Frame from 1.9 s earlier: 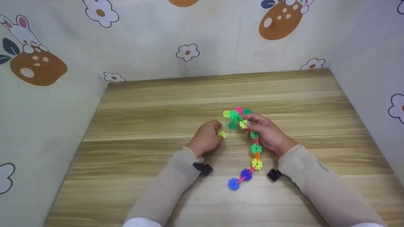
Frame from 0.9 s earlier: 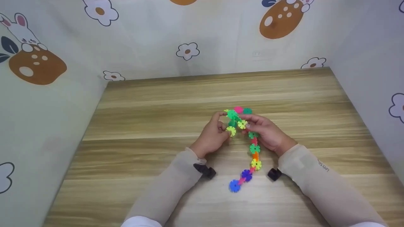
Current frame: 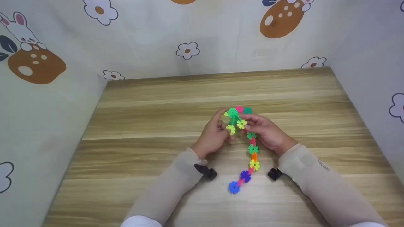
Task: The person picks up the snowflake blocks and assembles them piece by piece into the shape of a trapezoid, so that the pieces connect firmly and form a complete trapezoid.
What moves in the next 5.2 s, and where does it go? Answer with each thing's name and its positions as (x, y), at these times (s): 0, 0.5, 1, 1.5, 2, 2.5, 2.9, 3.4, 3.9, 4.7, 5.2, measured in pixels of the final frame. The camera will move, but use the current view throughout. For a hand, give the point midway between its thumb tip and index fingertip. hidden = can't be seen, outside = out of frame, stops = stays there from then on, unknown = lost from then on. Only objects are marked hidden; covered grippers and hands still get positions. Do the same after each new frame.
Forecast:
yellow snowflake block: (230, 130) (232, 130) (231, 130) (231, 130) (231, 131) (231, 128) (231, 128) (230, 125) (240, 119) stops
teal snowflake block: hidden hidden hidden hidden hidden hidden hidden hidden (236, 128) (232, 142) (231, 149)
left hand: (227, 121) (228, 120) (227, 119) (227, 120) (228, 122) (227, 120) (227, 120) (224, 117) (229, 132) (229, 143) (227, 151)
right hand: (239, 124) (239, 125) (238, 126) (238, 127) (238, 127) (237, 127) (237, 129) (239, 125) (247, 119) stops

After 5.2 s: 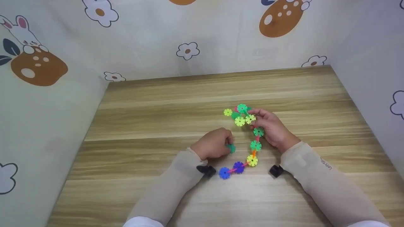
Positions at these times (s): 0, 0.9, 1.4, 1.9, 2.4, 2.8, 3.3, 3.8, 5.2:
multicolored snowflake block chain: (256, 146) (255, 145) (254, 147) (250, 148) (249, 149) stops
teal snowflake block: (232, 148) (231, 149) (230, 136) (230, 128) (232, 129) stops
left hand: (228, 150) (229, 150) (227, 139) (227, 133) (231, 133) (234, 128) stops

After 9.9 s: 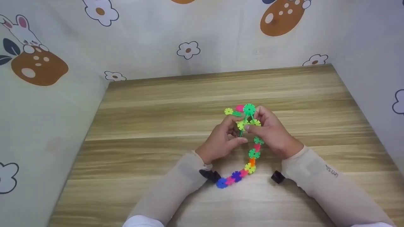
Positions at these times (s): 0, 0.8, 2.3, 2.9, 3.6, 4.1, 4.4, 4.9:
multicolored snowflake block chain: (254, 153) (258, 145) (264, 140) (264, 140) (260, 144) (255, 143) stops
yellow snowflake block: (242, 125) (248, 115) (258, 113) (258, 113) (253, 115) stops
teal snowflake block: (241, 134) (245, 123) (256, 119) (256, 119) (250, 122) (248, 120) stops
teal snowflake block: (249, 109) (249, 109) (251, 110) (251, 108) (243, 118) (239, 127) stops
left hand: (244, 131) (238, 122) (246, 113) (246, 109) (238, 120) (235, 127) stops
right hand: (247, 125) (252, 113) (259, 111) (260, 111) (255, 112) stops

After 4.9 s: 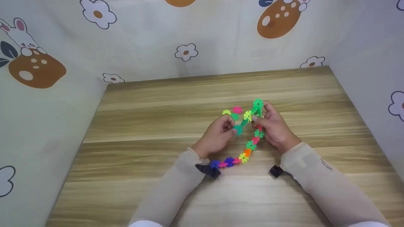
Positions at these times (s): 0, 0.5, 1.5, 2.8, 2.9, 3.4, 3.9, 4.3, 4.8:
multicolored snowflake block chain: (251, 145) (251, 146) (258, 141) (260, 142) (260, 142) (258, 144) (257, 145) (254, 145) (253, 146)
teal snowflake block: (238, 129) (240, 129) (247, 125) (249, 127) (249, 127) (248, 128) (245, 128) (242, 126) (240, 127)
green snowflake block: (235, 117) (235, 117) (235, 117) (236, 116) (236, 118) (237, 121) (232, 129) (234, 132) (235, 133)
left hand: (233, 130) (234, 131) (228, 122) (230, 119) (230, 120) (231, 124) (230, 133) (232, 137) (233, 136)

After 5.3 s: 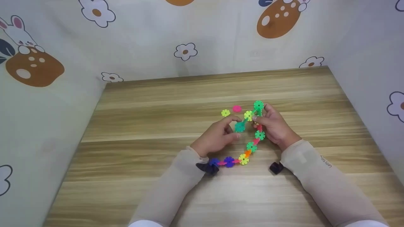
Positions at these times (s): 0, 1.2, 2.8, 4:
pink snowflake block: (237, 108) (237, 108) hidden (231, 136)
left hand: (239, 130) (238, 124) (233, 114) (229, 138)

